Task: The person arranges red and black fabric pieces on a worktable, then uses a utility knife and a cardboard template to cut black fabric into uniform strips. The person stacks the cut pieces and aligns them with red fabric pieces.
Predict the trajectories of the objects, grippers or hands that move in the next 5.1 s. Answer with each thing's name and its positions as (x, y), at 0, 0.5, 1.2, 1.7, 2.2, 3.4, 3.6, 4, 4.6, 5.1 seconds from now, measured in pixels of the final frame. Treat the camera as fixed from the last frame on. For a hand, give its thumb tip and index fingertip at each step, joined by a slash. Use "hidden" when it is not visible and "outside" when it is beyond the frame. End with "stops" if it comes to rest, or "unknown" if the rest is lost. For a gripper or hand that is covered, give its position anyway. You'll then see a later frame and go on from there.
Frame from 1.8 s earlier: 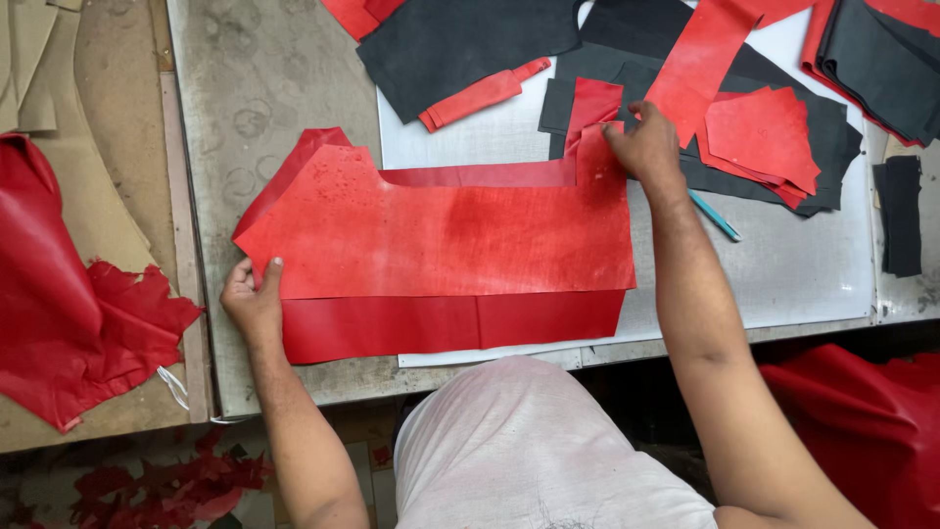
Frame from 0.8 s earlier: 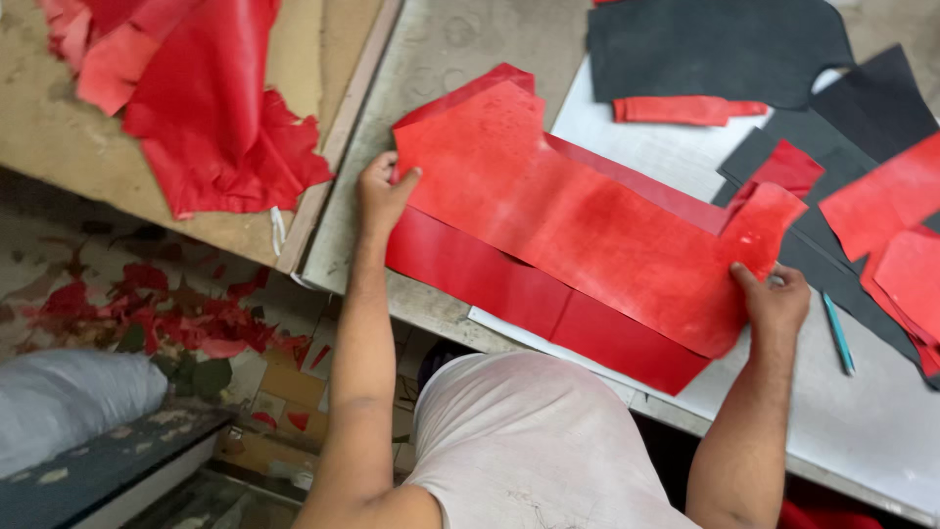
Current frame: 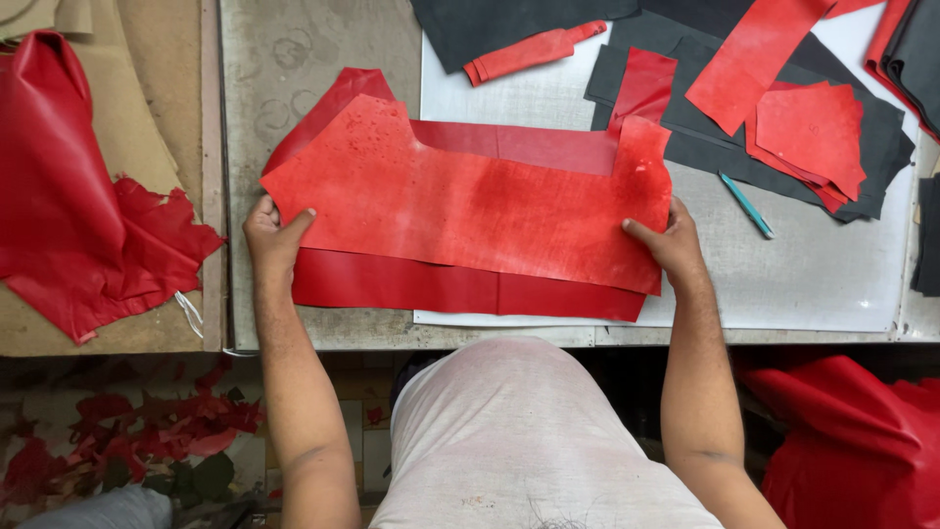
large light red leather panel: (470, 210) (495, 219) (504, 224) (578, 251) (578, 251) (443, 239) (423, 239) (257, 203) (273, 201) (220, 122)
large glossy red leather panel: (470, 289) (470, 289) (470, 289) (470, 289) (470, 289) (455, 315) (451, 315) (372, 238) (382, 234) (330, 186)
curved black leather panels: (507, 22) (507, 22) outside (656, 193) (499, 282) (451, 239) stops
left hand: (310, 211)/(296, 190) (419, 123)/(413, 95) outside (580, 203)/(608, 203) (371, 245)/(382, 201) (313, 234)/(289, 203) (315, 235)/(293, 204) (286, 208)/(290, 200) (323, 233)/(305, 208) (265, 183)/(234, 131)
right hand: (630, 221)/(646, 196) (631, 226)/(660, 199) (617, 221)/(659, 198) (620, 217)/(642, 185) (592, 270)/(585, 241) (594, 249)/(626, 220) (560, 234)/(576, 184) (399, 230)/(418, 166) (455, 241)/(458, 226) (431, 205)/(429, 172)

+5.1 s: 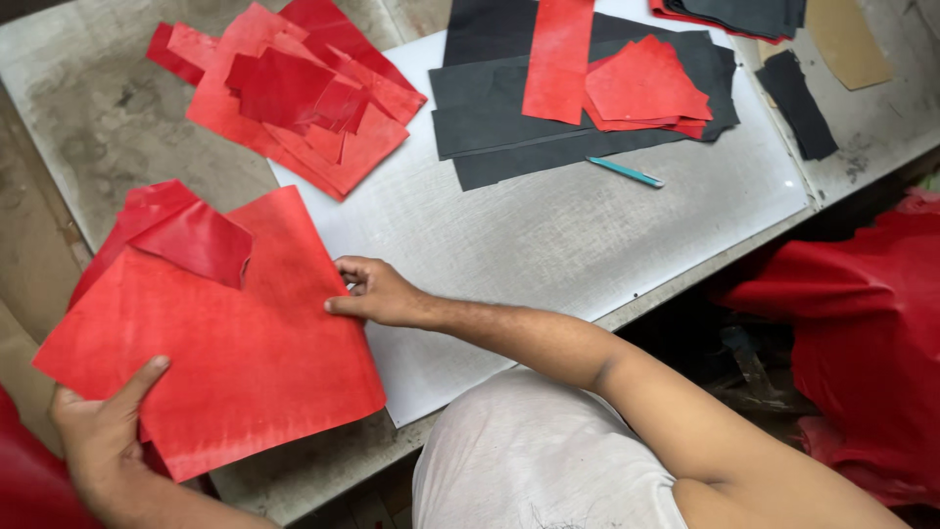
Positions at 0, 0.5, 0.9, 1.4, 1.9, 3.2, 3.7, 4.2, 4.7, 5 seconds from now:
large light red leather panel: (66, 350) (129, 365) (112, 350) (98, 352) (83, 359) (232, 329) (344, 301) (346, 289) (344, 281) (344, 281)
large glossy red leather panel: (220, 338) (237, 335) (241, 322) (243, 320) (289, 272) (350, 297) (367, 364) (351, 359) stops
curved black leather panels: (368, 317) (368, 317) (368, 317) (368, 317) (368, 317) (368, 317) (243, 319) (249, 312) (270, 303) (270, 303)
bunch of small red leather cutouts: (301, 96) (301, 96) (301, 96) (301, 96) (301, 96) (301, 96) (301, 96) (301, 96) (263, 92) (261, 66)
left hand: (164, 364)/(113, 334) (225, 385)/(167, 394) (214, 383)/(190, 414) (206, 387)/(184, 405) (372, 338)/(369, 314) (188, 328)/(172, 331) (301, 309)/(301, 292) (297, 310)/(284, 304) (289, 125)/(279, 65) (290, 86)/(291, 76)
right hand: (324, 303)/(311, 275) (327, 317)/(325, 257) (321, 306)/(329, 242) (366, 320)/(356, 305) (436, 267)/(412, 264) (456, 188)/(454, 142) (458, 259)/(460, 205) (474, 194)/(489, 169) (318, 202)/(291, 176) (318, 193)/(303, 167)

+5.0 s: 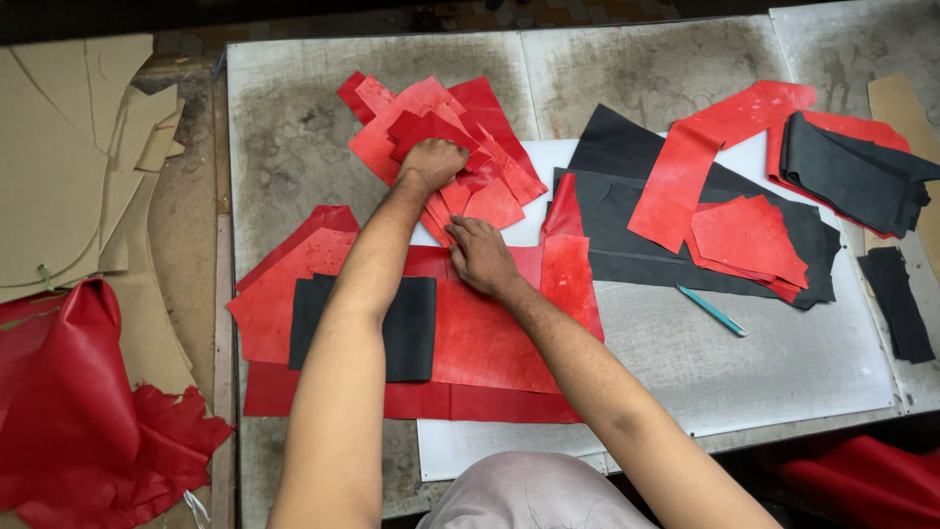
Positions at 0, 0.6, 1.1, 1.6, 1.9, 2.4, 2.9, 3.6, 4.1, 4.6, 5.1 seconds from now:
bunch of small red leather cutouts: (441, 144) (283, 121) (171, 215) (106, 334) (94, 428) (114, 482) (157, 500) (173, 523) (175, 504) (206, 420) (221, 321)
folded tapered red leather pieces: hidden (448, 166) (449, 149) (445, 154) (433, 150) (435, 152) (440, 158) (335, 230) (358, 333) (356, 322) (356, 322)
left hand: (453, 163)/(457, 156) (285, 121)/(288, 118) (172, 223)/(170, 228) (115, 341)/(109, 336) (107, 430)/(100, 430) (125, 493)/(108, 483) (160, 512)/(144, 501) outside/(166, 518) (179, 506)/(165, 496) (203, 436)/(198, 431) (233, 336)/(227, 327)
right hand: (453, 249)/(448, 225) (467, 193)/(496, 200) (466, 178)/(480, 191) (458, 138)/(463, 126) (444, 118)/(444, 89) (463, 169)/(496, 143) (460, 173)/(494, 136) (326, 196)/(325, 190) (394, 312)/(389, 298) (431, 324)/(422, 303) (567, 348)/(564, 335)

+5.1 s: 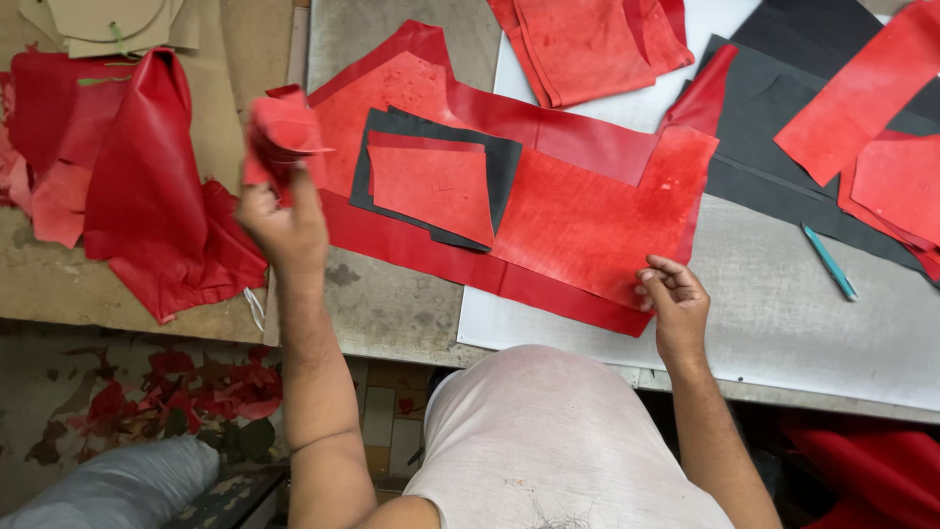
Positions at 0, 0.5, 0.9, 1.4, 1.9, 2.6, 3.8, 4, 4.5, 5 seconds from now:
large light red leather panel: (517, 198) (517, 198) (520, 214) (438, 173) (310, 165) (326, 134) hidden hidden hidden hidden
large glossy red leather panel: (485, 270) (485, 270) (502, 290) (479, 239) (416, 200) (403, 152) outside outside outside outside
bunch of small red leather cutouts: (286, 144) (439, 166) (428, 190) (428, 190) hidden hidden hidden hidden hidden hidden
left hand: (300, 166)/(296, 153) (477, 215)/(454, 172) (492, 276)/(497, 263) (391, 292)/(398, 261) (396, 264)/(363, 235) (405, 233)/(337, 195) (561, 87)/(570, 53) (587, 118)/(590, 113) outside outside
right hand: (648, 276)/(649, 261) (655, 270)/(717, 248) (653, 259)/(683, 243) (485, 166)/(509, 96) (486, 229)/(523, 191) (418, 168)/(429, 115) (625, 21)/(640, 27) outside outside (642, 13)/(654, 4)

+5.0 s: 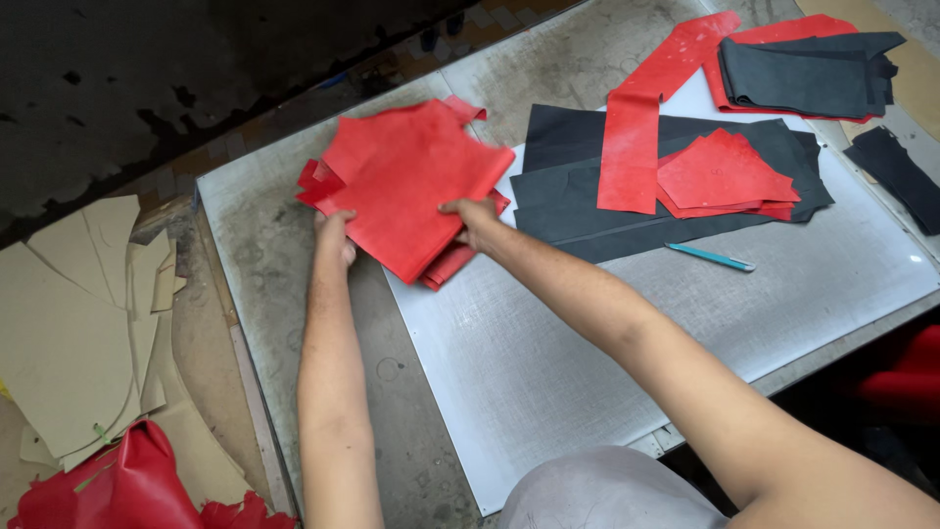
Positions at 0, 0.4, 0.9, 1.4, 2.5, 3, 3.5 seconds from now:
large glossy red leather panel: (414, 188) (413, 216) (399, 216) (399, 216) (366, 211) (413, 220) (413, 220)
left hand: (353, 212)/(337, 191) (362, 258)/(323, 238) (446, 272)/(420, 251) (438, 271)/(408, 248) (423, 267)/(391, 244) (434, 269)/(397, 242) (458, 262)/(451, 241)
right hand: (437, 204)/(448, 194) (470, 257)/(489, 231) (618, 339)/(616, 330) (450, 167)/(444, 148) (376, 146)/(375, 129) (504, 297)/(492, 288) (726, 378)/(727, 363)

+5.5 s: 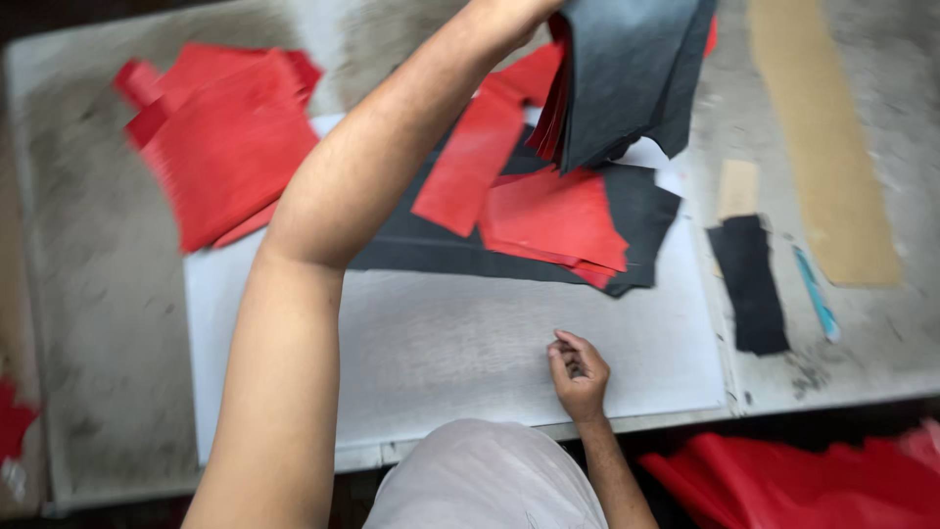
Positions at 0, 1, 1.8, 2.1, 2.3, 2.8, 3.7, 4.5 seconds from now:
folded black and red leather bundle: (624, 76) (4, 239) (137, 337) stops
stack of short black strips: (749, 285) (749, 285) (749, 285) (749, 285) (749, 258) (757, 269) (540, 247) (583, 235)
stack of fan-shaped red leather pieces: (555, 220) (555, 220) (555, 220) (555, 220) (555, 220) (548, 233) (541, 211) (600, 196)
left hand: (551, 18)/outside outside (329, 297)/(320, 277) (489, 254)/(490, 237) (520, 213)/(515, 189) (518, 237)/(506, 191) (504, 257)/(478, 242) (539, 227)/(533, 192)
right hand: (553, 350)/(559, 334) (533, 347)/(535, 340) (544, 345)/(550, 333) (687, 315)/(693, 299) (760, 285)/(798, 272) (751, 267)/(755, 255) (534, 285)/(548, 246) (569, 277)/(591, 250)

